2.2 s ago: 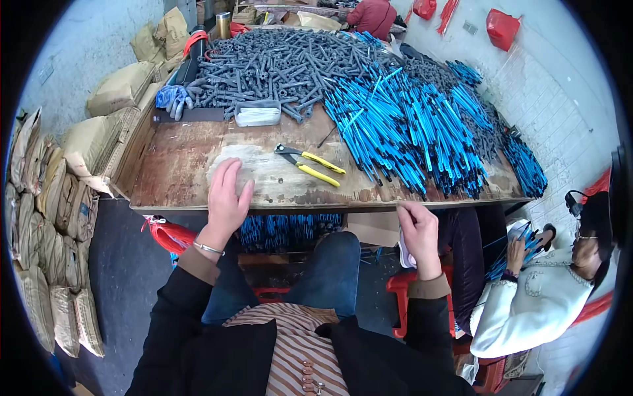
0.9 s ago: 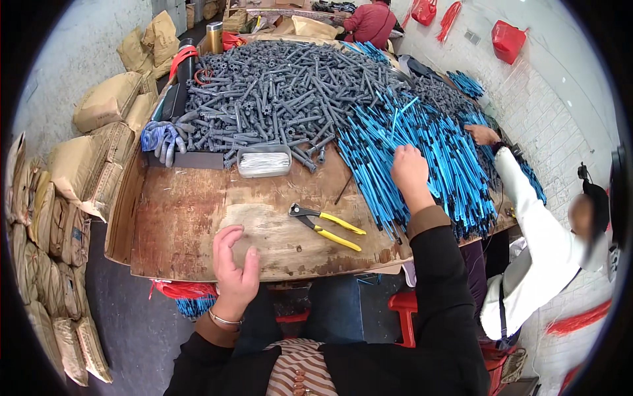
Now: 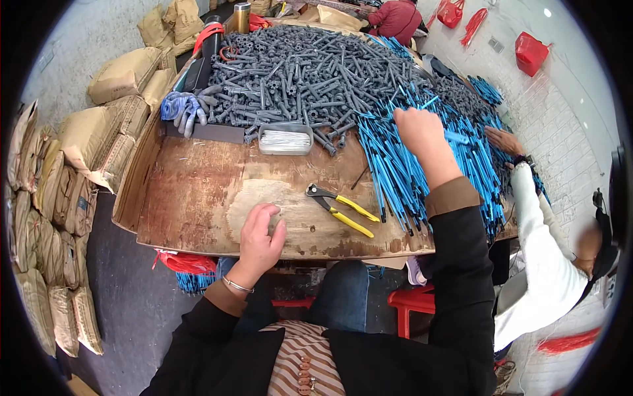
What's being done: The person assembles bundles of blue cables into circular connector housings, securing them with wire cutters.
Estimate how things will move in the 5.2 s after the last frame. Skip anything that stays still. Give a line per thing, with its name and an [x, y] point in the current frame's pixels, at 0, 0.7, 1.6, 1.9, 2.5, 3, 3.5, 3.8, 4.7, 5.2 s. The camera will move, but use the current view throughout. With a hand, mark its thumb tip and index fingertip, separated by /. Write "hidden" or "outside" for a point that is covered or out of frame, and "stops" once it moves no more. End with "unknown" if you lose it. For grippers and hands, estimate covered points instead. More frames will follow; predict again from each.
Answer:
bundle of blue rods with black tips: hidden [296, 217] [288, 227] [287, 220] [280, 242] [284, 236] [283, 236] [286, 226] [289, 236] [285, 235]
left hand: [279, 223]/[275, 210] [269, 180]/[277, 174] [269, 198]/[277, 194] [273, 196]/[281, 188] [272, 240]/[282, 237] [273, 221]/[285, 218] [271, 217]/[284, 213] [272, 217]/[279, 201] [278, 224]/[285, 213] [272, 211]/[281, 206]
right hand: [402, 115]/[405, 115] [316, 207]/[314, 207] [395, 111]/[389, 114] [322, 226]/[324, 221] [376, 153]/[374, 155] [370, 152]/[373, 150] [377, 121]/[379, 107] [316, 238]/[313, 220] [377, 178]/[380, 178] [381, 178]/[385, 178]

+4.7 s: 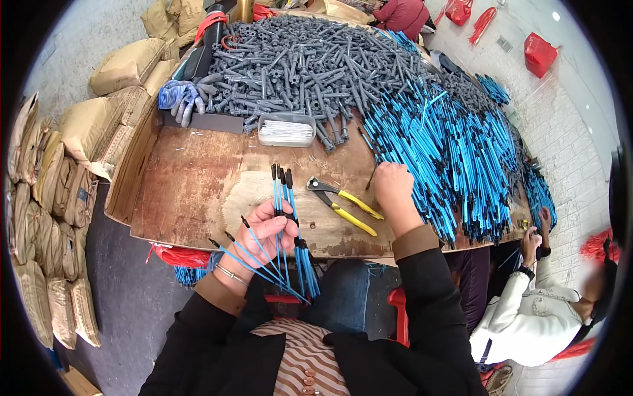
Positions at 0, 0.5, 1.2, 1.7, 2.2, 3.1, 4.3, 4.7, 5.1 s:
bundle of blue rods with black tips: [290, 233] [285, 231] [288, 232] [288, 227] [290, 230] [292, 224] [285, 256] [277, 247] [272, 246]
left hand: [278, 220]/[286, 208] [273, 205]/[282, 200] [276, 208]/[284, 199] [270, 209]/[279, 201] [278, 217]/[285, 208] [276, 188]/[285, 181] [290, 265]/[294, 257] [287, 274]/[293, 267] [273, 256]/[279, 250]
right hand: [385, 174]/[388, 174] [389, 174]/[394, 174] [439, 153]/[430, 140] [337, 211]/[335, 195] [380, 131]/[384, 121] [339, 211]/[342, 197] [434, 78]/[432, 66] [394, 159]/[393, 162] [388, 149]/[390, 152]

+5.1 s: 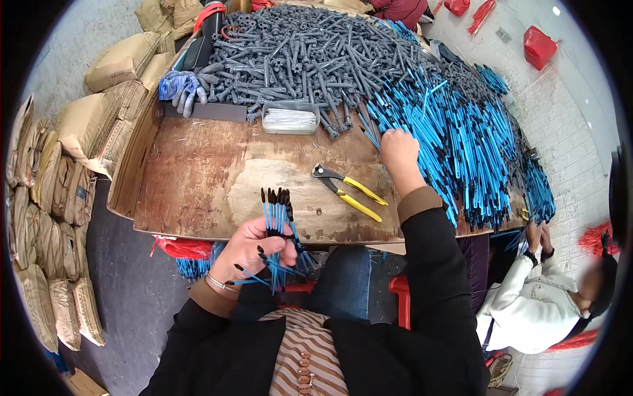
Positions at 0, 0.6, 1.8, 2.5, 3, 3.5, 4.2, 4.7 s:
bundle of blue rods with black tips: [280, 233] [271, 224] [279, 224] [271, 219] [281, 229] [290, 256] [293, 262] [284, 244]
left hand: [282, 242]/[287, 236] [269, 216]/[276, 210] [281, 225]/[283, 219] [267, 218]/[273, 201] [283, 235]/[285, 210] [290, 263]/[297, 238] [305, 257]/[304, 240] [292, 231]/[292, 222]
right hand: [390, 136]/[393, 139] [405, 159]/[391, 150] [389, 129]/[396, 128] [421, 113]/[415, 104] [319, 241]/[313, 235] [329, 270]/[320, 261] [326, 270]/[330, 250] [283, 357]/[270, 343]

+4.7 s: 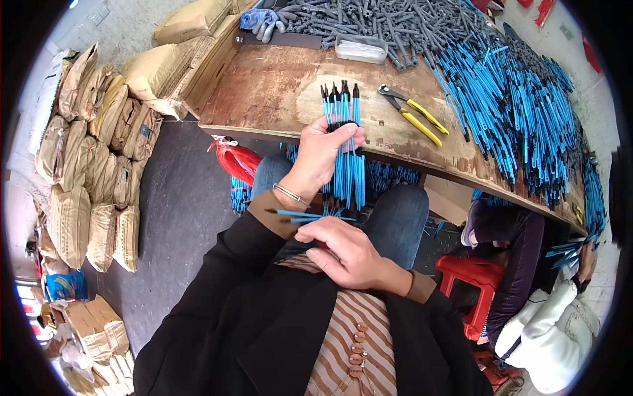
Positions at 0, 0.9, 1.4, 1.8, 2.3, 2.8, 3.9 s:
bundle of blue rods with black tips: [343, 144] [347, 156] [346, 138] [341, 141] [339, 143] [338, 143] [339, 157]
left hand: [353, 130]/[354, 125] [353, 155]/[359, 147] [350, 140]/[356, 132] [348, 148]/[354, 139] [347, 147]/[355, 141] [347, 152]/[356, 141] [346, 162]/[351, 153]
right hand: [312, 256]/[303, 230] [366, 106]/[367, 87] [339, 176]/[336, 147] [340, 194]/[335, 165] [349, 114]/[347, 103] [342, 121]/[343, 106] [388, 60]/[386, 59]

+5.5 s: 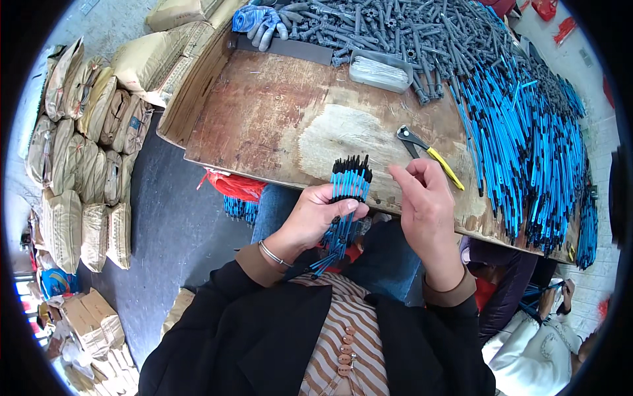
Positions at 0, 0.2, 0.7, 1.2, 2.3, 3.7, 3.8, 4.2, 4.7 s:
thin metal wire: [381, 168] [380, 168] [381, 166] [378, 164] [369, 159] [366, 161] [363, 163] [358, 165] [350, 162]
left hand: [355, 202]/[361, 194] [355, 202]/[362, 195] [355, 203]/[363, 196] [354, 204]/[361, 194] [349, 190]/[361, 191] [353, 199]/[362, 194] [353, 200]/[361, 196] stops
right hand: [408, 188]/[396, 168] [408, 187]/[394, 165] [406, 185]/[394, 165] [407, 176]/[390, 161] [389, 171]/[380, 159] [391, 173]/[379, 159] [388, 173]/[378, 159] [383, 172]/[374, 161] [381, 171]/[368, 159]

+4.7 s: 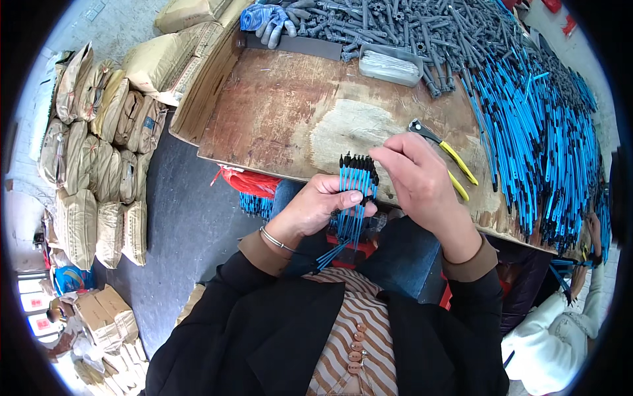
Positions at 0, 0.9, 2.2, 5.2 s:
bundle of blue rods with black tips: [354, 196] [358, 197] [360, 209] [362, 209]
thin metal wire: [360, 156] [363, 163] [351, 213] [341, 208]
thin metal wire: hidden hidden [403, 47] [404, 196]
left hand: [360, 194]/[371, 190] [368, 204]/[375, 196] [367, 219]/[375, 213] [369, 217]/[379, 210]
right hand: [392, 165]/[378, 152] [388, 169]/[386, 121] [410, 48]/[406, 46] [420, 207]/[423, 200]

